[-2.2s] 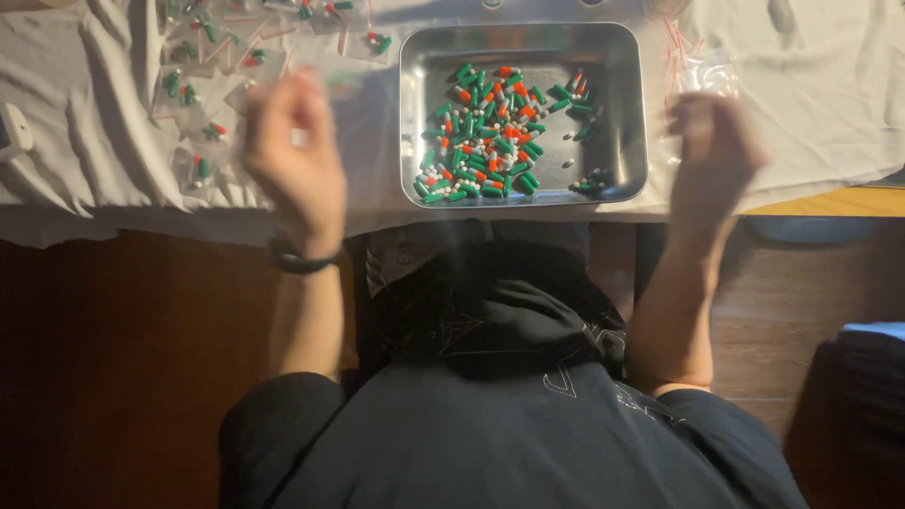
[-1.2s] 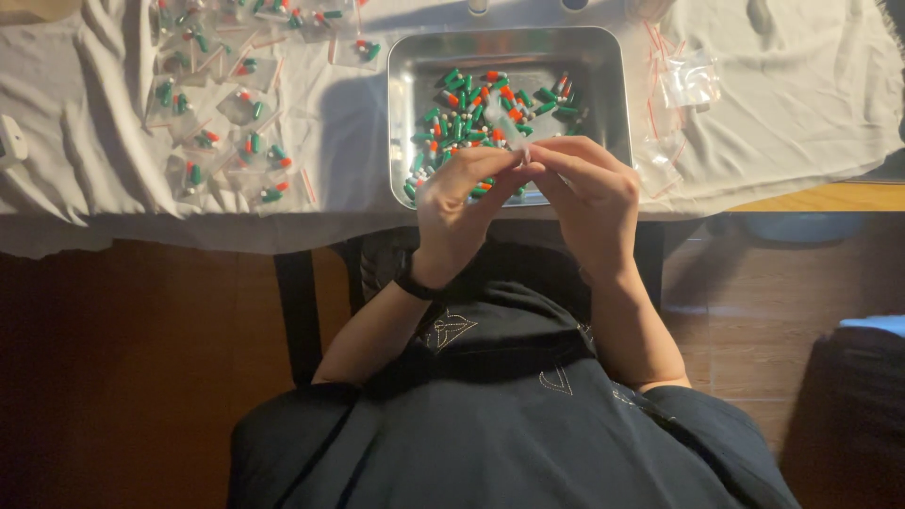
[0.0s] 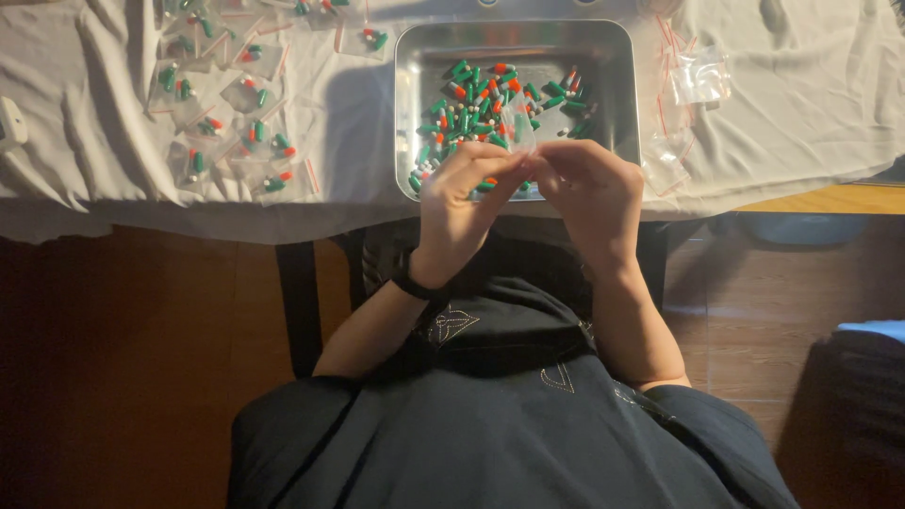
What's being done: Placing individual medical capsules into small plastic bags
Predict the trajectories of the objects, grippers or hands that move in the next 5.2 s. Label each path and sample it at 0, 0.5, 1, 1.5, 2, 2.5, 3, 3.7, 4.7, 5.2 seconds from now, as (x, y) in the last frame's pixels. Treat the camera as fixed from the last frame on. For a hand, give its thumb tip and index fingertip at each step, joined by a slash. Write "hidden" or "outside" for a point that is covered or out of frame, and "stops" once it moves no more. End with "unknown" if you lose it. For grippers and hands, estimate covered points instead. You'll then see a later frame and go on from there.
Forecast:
small clear zip bag of capsules: (519, 130) (515, 134) (535, 166) (531, 177) (496, 105) (526, 126) (557, 149) (704, 87) hidden hidden
left hand: (528, 173)/(523, 160) (507, 163)/(508, 159) (541, 187)/(547, 151) (546, 199)/(548, 151) (489, 82)/(487, 87) (471, 86)/(466, 93) (573, 133)/(572, 102) (341, 78)/(319, 34) (242, 100)/(247, 107) (243, 92)/(250, 93)
right hand: (534, 159)/(536, 152) (528, 173)/(534, 166) (540, 168)/(541, 159) (541, 170)/(542, 166) (582, 143)/(571, 135) (578, 140)/(569, 134) (563, 147)/(570, 141) (730, 90)/(738, 82) (758, 85)/(750, 73) (743, 101)/(736, 91)

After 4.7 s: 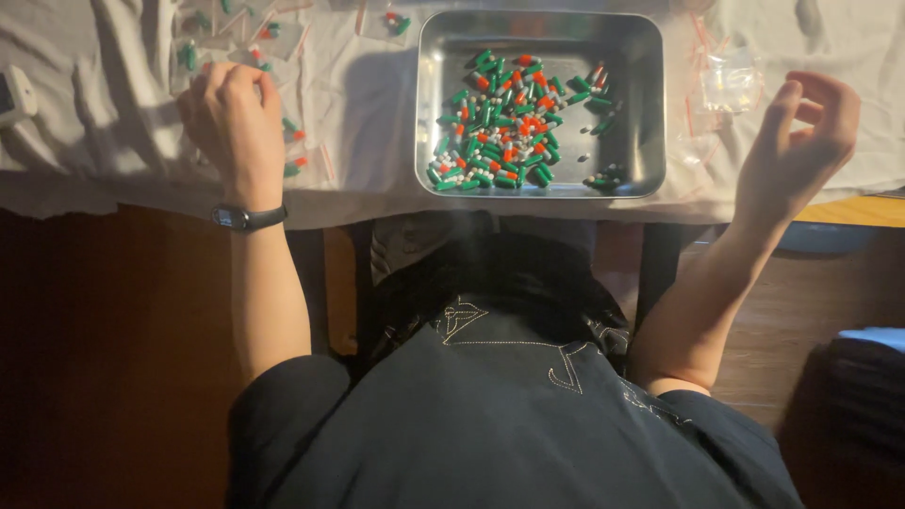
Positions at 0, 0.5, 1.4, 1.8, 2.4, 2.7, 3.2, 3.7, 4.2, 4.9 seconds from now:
small clear zip bag of capsules: hidden hidden (529, 184) (522, 178) (549, 178) (551, 155) (556, 165) (567, 168) (571, 166) (550, 182)
left hand: (262, 80)/(267, 88) (265, 73)/(272, 74) (505, 164)/(499, 156) (500, 165)/(483, 131) (527, 187)/(532, 173) (551, 203)/(562, 184) (558, 208)/(553, 189) (555, 213)/(553, 193) (553, 209)/(553, 192) (548, 209)/(552, 199)
right hand: (799, 91)/(791, 78) (783, 107)/(777, 96) (552, 188)/(554, 183) (554, 186)/(555, 181) (554, 181)/(562, 174) (552, 189)/(560, 182) (550, 192)/(554, 189) (553, 193)/(558, 193) (551, 196)/(554, 195) (562, 196)/(563, 193)

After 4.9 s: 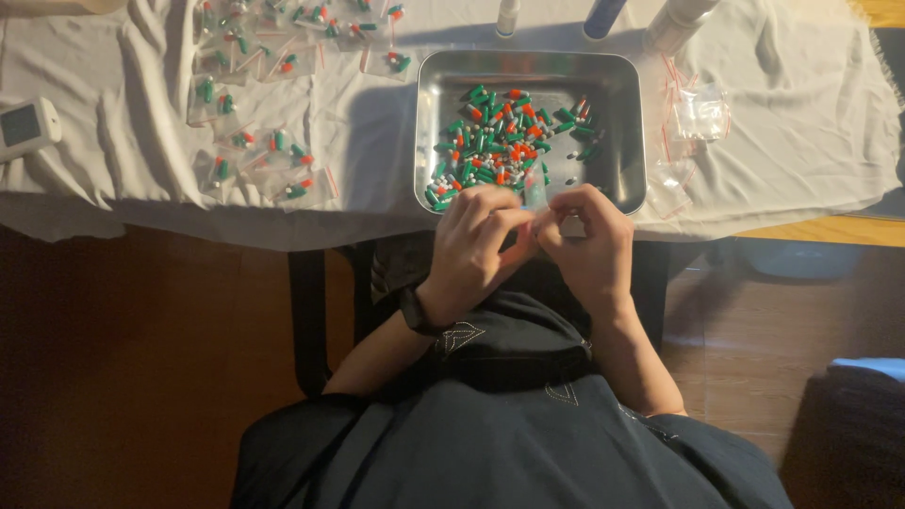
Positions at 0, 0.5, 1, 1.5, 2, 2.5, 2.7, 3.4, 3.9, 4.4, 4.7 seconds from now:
small clear zip bag of capsules: (534, 191) (539, 219) (532, 209) (502, 135) (530, 142) (561, 150) (599, 174) (699, 129) hidden hidden hidden
left hand: (535, 220)/(538, 210) (547, 233)/(549, 197) (544, 221)/(551, 180) (491, 130)/(508, 114) (453, 110)/(455, 107) (558, 161)/(577, 124) (608, 168)/(617, 132) (452, 117)/(426, 51) (336, 125)/(315, 87) (322, 147)/(299, 118) (314, 146)/(300, 119)
right hand: (548, 210)/(549, 208) (547, 211)/(553, 206) (528, 220)/(527, 203) (584, 188)/(579, 165) (595, 181)/(588, 162) (579, 179)/(578, 165) (598, 169)/(608, 172) (713, 132)/(706, 136) (729, 123)/(728, 131) (772, 143)/(756, 149) (767, 141)/(750, 147)

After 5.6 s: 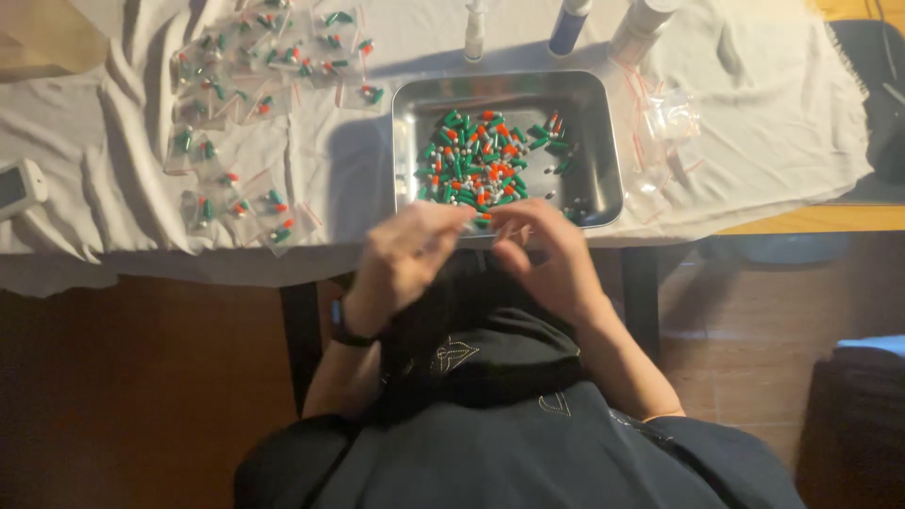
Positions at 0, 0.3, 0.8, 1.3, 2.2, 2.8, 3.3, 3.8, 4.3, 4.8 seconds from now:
small clear zip bag of capsules: (478, 221) (502, 219) (503, 189) (499, 191) (480, 211) (521, 235) (514, 232) (508, 233) (460, 151) (509, 164)
left hand: (458, 223)/(468, 218) (494, 234)/(491, 200) (489, 220)/(489, 213) (513, 237)/(514, 224) (505, 239)/(498, 236) (530, 257)/(525, 217) (522, 249)/(516, 209) (512, 246)/(512, 206) (448, 151)/(446, 142) (450, 137)/(453, 139)
right hand: (502, 230)/(496, 214) (518, 219)/(515, 214) (539, 204)/(546, 198) (507, 225)/(512, 216) (506, 231)/(508, 233) (526, 234)/(527, 230) (525, 224)/(523, 219) (509, 242)/(509, 237) (617, 169)/(606, 177) (599, 171)/(590, 176)

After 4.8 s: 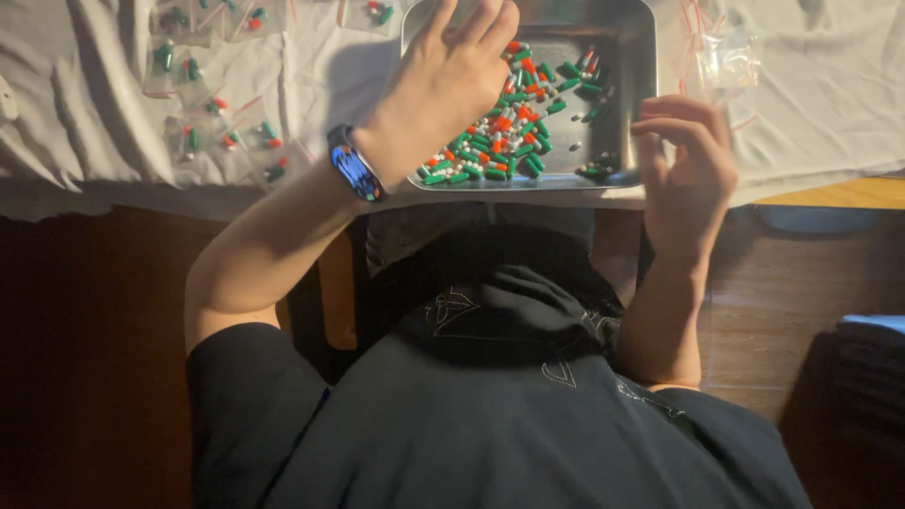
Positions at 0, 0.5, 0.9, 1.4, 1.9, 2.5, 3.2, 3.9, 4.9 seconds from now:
small clear zip bag of capsules: (539, 112) (613, 137) (758, 56) (722, 54) hidden hidden hidden hidden hidden
small clear zip bag of capsules: (191, 140) (191, 140) (191, 140) (191, 140) hidden hidden hidden hidden (532, 176)
small clear zip bag of capsules: (192, 71) (192, 71) (192, 71) (192, 71) (201, 72) (216, 63) (223, 70) stops
left hand: (471, 72)/(474, 76) (612, 153)/(622, 95) (501, 110)/(489, 47) (333, 85)/(309, 51) (266, 111)/(241, 81) (253, 103)/(231, 74) (243, 112)/(238, 85) (211, 84)/(217, 66) (530, 196)/(526, 164)
right hand: (644, 127)/(633, 132) (612, 137)/(633, 121) (802, 29)/(799, 28) (761, 29)/(756, 31) (822, 33)/(799, 35) (826, 54)/(800, 45) (811, 59)/(782, 59) (777, 83)/(752, 81) (534, 191)/(542, 170)

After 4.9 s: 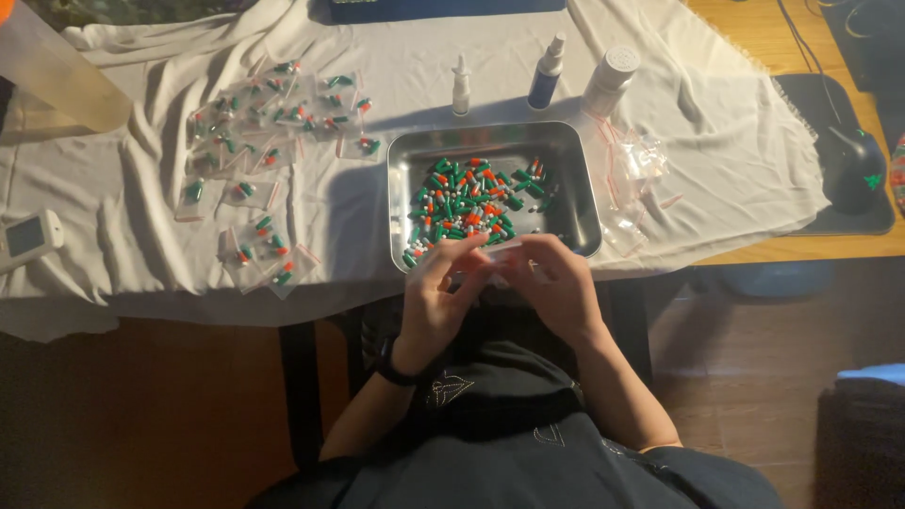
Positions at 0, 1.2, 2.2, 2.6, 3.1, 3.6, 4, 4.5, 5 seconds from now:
small clear zip bag of capsules: (501, 256) (500, 245) (499, 249) (496, 247) (497, 254) (517, 286) (504, 276) (500, 277) (496, 263)
left hand: (494, 266)/(488, 241) (495, 265)/(504, 251) (497, 273)/(497, 258) (503, 277)/(494, 272) (499, 279)/(498, 274) (526, 306)/(525, 273) (512, 290)/(508, 259) (507, 287)/(500, 255) (508, 293)/(483, 246)
right hand: (501, 265)/(505, 248) (495, 262)/(496, 252) (495, 264)/(501, 258) (505, 274)/(510, 276) (514, 280)/(518, 280) (517, 289)/(526, 292) (516, 281)/(512, 273) (510, 293)/(497, 273) (493, 298)/(496, 229)

